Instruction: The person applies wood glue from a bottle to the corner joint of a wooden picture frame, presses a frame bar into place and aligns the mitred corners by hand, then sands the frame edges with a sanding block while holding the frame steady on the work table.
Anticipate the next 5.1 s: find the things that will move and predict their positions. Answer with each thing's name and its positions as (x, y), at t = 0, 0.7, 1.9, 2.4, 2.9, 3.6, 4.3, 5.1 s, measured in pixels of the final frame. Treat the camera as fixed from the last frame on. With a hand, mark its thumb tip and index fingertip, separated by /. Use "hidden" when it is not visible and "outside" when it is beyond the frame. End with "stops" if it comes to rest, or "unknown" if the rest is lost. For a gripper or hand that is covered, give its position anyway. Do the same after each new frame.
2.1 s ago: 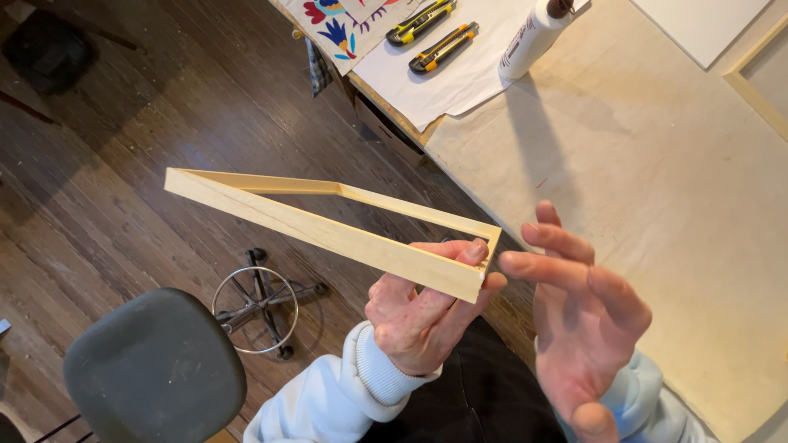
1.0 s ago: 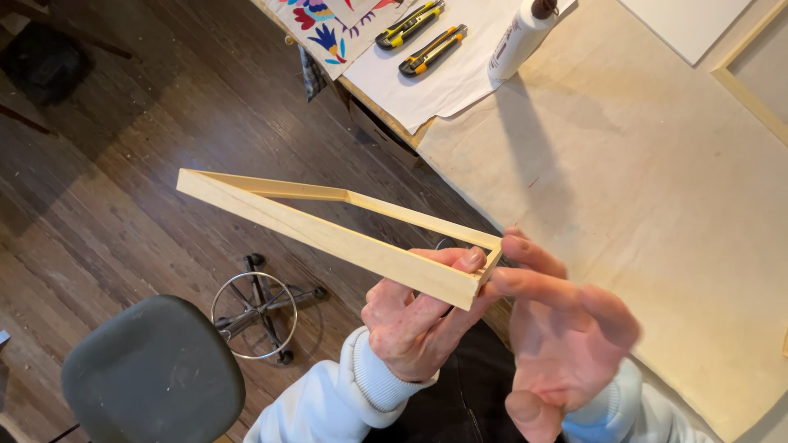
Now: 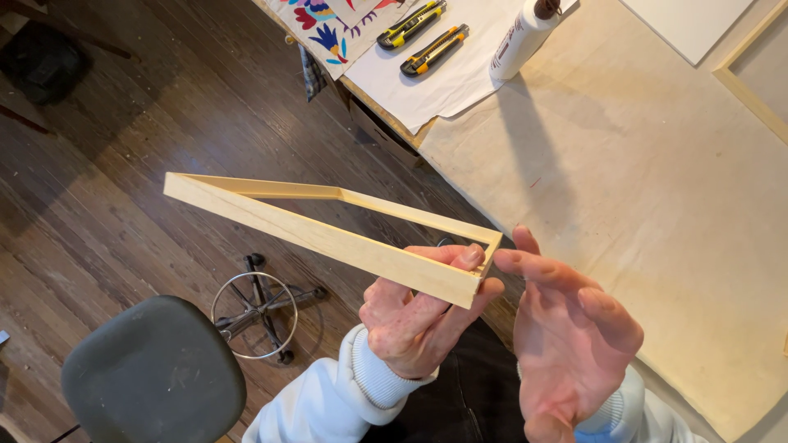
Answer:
small square wooden picture frame: (351, 226) (307, 232) (327, 131) (315, 163) (289, 171) (307, 178) (301, 212) (328, 201)
left hand: (495, 286)/(475, 256) (481, 259)/(478, 237) (399, 189)/(403, 137) (342, 186)/(337, 142) (410, 250)/(423, 225) (402, 246)/(413, 211) (364, 222)/(373, 188) (405, 218)/(412, 181)
right hand: (546, 426)/(599, 288) (572, 400)/(640, 277) (613, 236)/(637, 193) (605, 235)/(631, 188) (579, 278)/(601, 207) (569, 270)/(587, 220) (570, 262)/(587, 214) (565, 300)/(576, 231)

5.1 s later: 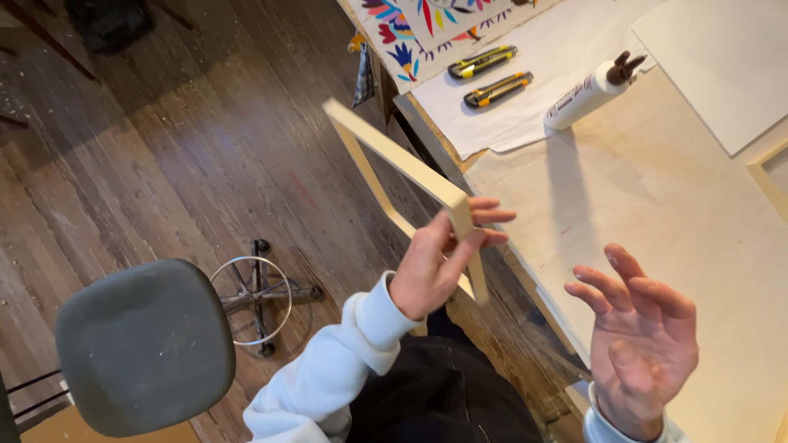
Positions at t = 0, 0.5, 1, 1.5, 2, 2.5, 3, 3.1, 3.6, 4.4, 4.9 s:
small square wooden picture frame: (409, 199) (417, 195) (402, 156) (385, 149) (412, 157) (537, 196) (755, 282) (756, 310) (658, 271) (733, 309) (733, 309)
left hand: (476, 232)/(490, 201) (453, 221)/(469, 187) (500, 264)/(523, 240) (509, 276)/(531, 243) (508, 260)/(526, 226) (574, 316)/(599, 306) (663, 410)/(688, 414) (684, 406)/(707, 414) (609, 341)/(625, 349) (711, 441)/(712, 409) (653, 339)/(669, 308)
right hand: (620, 339)/(641, 280) (638, 333)/(657, 279) (624, 345)/(644, 287) (628, 360)/(644, 297) (654, 364)/(633, 284) (565, 379)/(577, 360) (563, 391)/(550, 357) (581, 421)/(575, 384) (589, 439)/(591, 414) (636, 411)/(606, 374) (670, 414)/(697, 372)

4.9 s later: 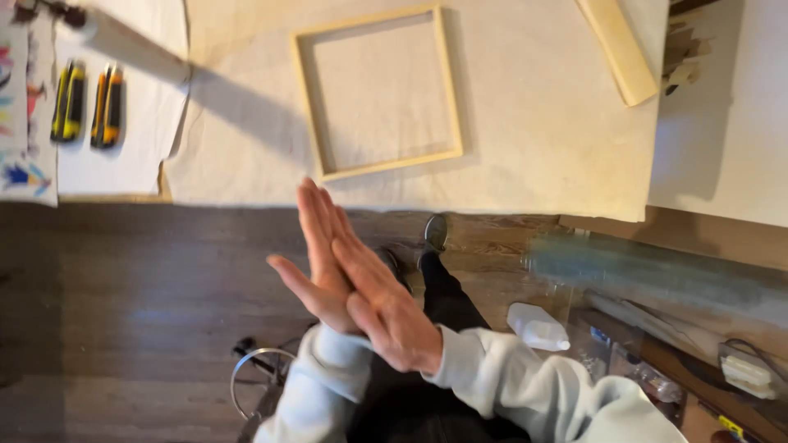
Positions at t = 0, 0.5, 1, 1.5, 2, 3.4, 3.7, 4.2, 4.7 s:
left hand: (276, 260)/(310, 187) (261, 291)/(289, 208) (255, 320)/(285, 211) (262, 308)/(302, 203) (224, 341)/(350, 215) (287, 358)/(327, 235) (304, 400)/(323, 258) (289, 437)/(318, 267) (369, 437)/(369, 288)
right hand: (351, 290)/(348, 220) (321, 337)/(310, 242) (321, 364)/(322, 247) (309, 374)/(332, 254) (339, 307)/(349, 222) outside/(356, 294) outside/(344, 290) outside/(331, 332) outside/(365, 284)

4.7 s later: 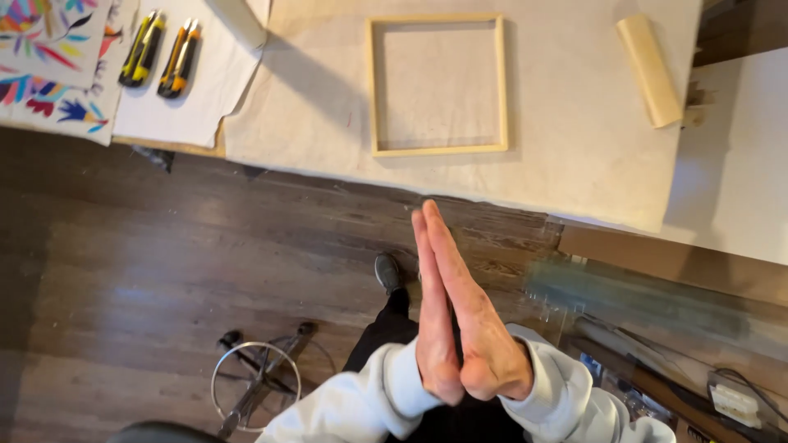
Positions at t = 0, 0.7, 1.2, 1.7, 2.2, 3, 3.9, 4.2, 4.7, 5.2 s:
small square wooden picture frame: (437, 85) (437, 85) (437, 85) (437, 85) (437, 85) (453, 92) (470, 99) (470, 105) (468, 101) (469, 96)
tan sanding block: (649, 70) (649, 70) (649, 70) (649, 70) (649, 70) (636, 60) (540, 131) (542, 136) (532, 146) (521, 144)
left hand: (448, 344)/(428, 235) (255, 102)/(217, 78) (202, 15)/outside (209, 24)/(202, 12) (198, 25)/(191, 12) (467, 180)/(479, 156) (480, 174)/(492, 154) (481, 171)/(491, 153) stops
right hand: (494, 374)/(442, 217) (507, 275)/(508, 274) (486, 222)/(495, 234) (425, 202)/(423, 197) (430, 211)/(426, 202) (610, 98)/(645, 56) (532, 173)/(533, 151) (539, 173)/(537, 152) (531, 183)/(528, 162) (519, 183)/(514, 165)

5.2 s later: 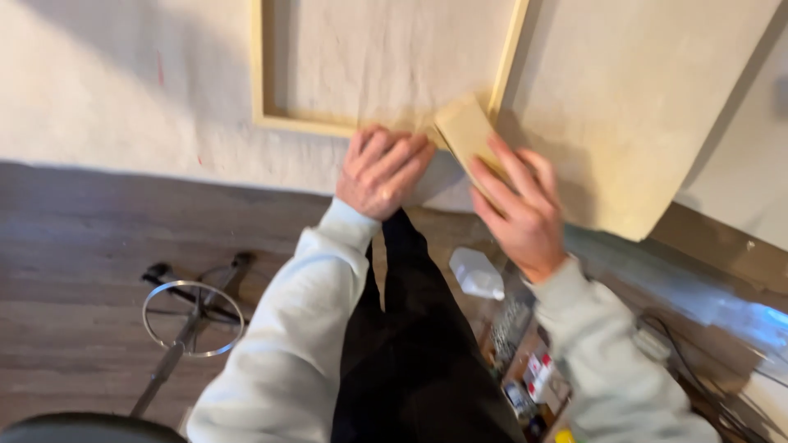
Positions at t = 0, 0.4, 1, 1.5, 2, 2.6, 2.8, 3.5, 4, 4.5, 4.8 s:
small square wooden picture frame: (385, 39) (391, 45) (383, 36) (387, 37) (378, 22) (386, 29) (378, 19) (382, 21) (386, 35) stops
tan sanding block: (483, 154) (516, 133) (503, 98) (525, 113) (522, 130) (503, 95) (521, 128) (473, 109) (503, 90) (521, 110) (522, 103)
right hand: (478, 188)/(472, 163) (504, 163)/(506, 135) (485, 152)/(487, 121) (510, 158)/(511, 128) (509, 175)/(504, 151) (494, 162)/(491, 134) (510, 174)/(505, 158) (468, 173)/(463, 149) (491, 150)/(495, 116) (516, 159)/(518, 131) (514, 150)/(518, 121)

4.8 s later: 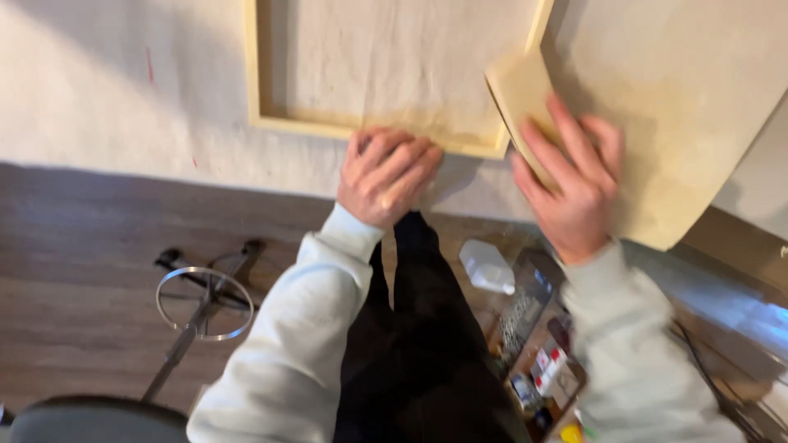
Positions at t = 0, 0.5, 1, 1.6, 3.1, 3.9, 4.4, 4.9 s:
small square wooden picture frame: (394, 43) (370, 15) outside outside outside outside (377, 5) (449, 15)
tan sanding block: (532, 121) (521, 144) (499, 165) (535, 153) (492, 131) (495, 131) (613, 228) (556, 172)
left hand: (423, 160)/(429, 147) (421, 159)/(431, 144) (422, 161)/(431, 137) (423, 165)/(431, 144) (421, 166)/(428, 146) (414, 159)/(421, 143) (523, 42)/outside (407, 163)/(438, 131)
right hand: (522, 156)/(527, 127) (521, 180)/(515, 159) (508, 202)/(501, 176) (531, 194)/(527, 183) (486, 183)/(483, 152) (489, 175)/(490, 145) (584, 248)/(615, 220) (541, 205)/(557, 173)

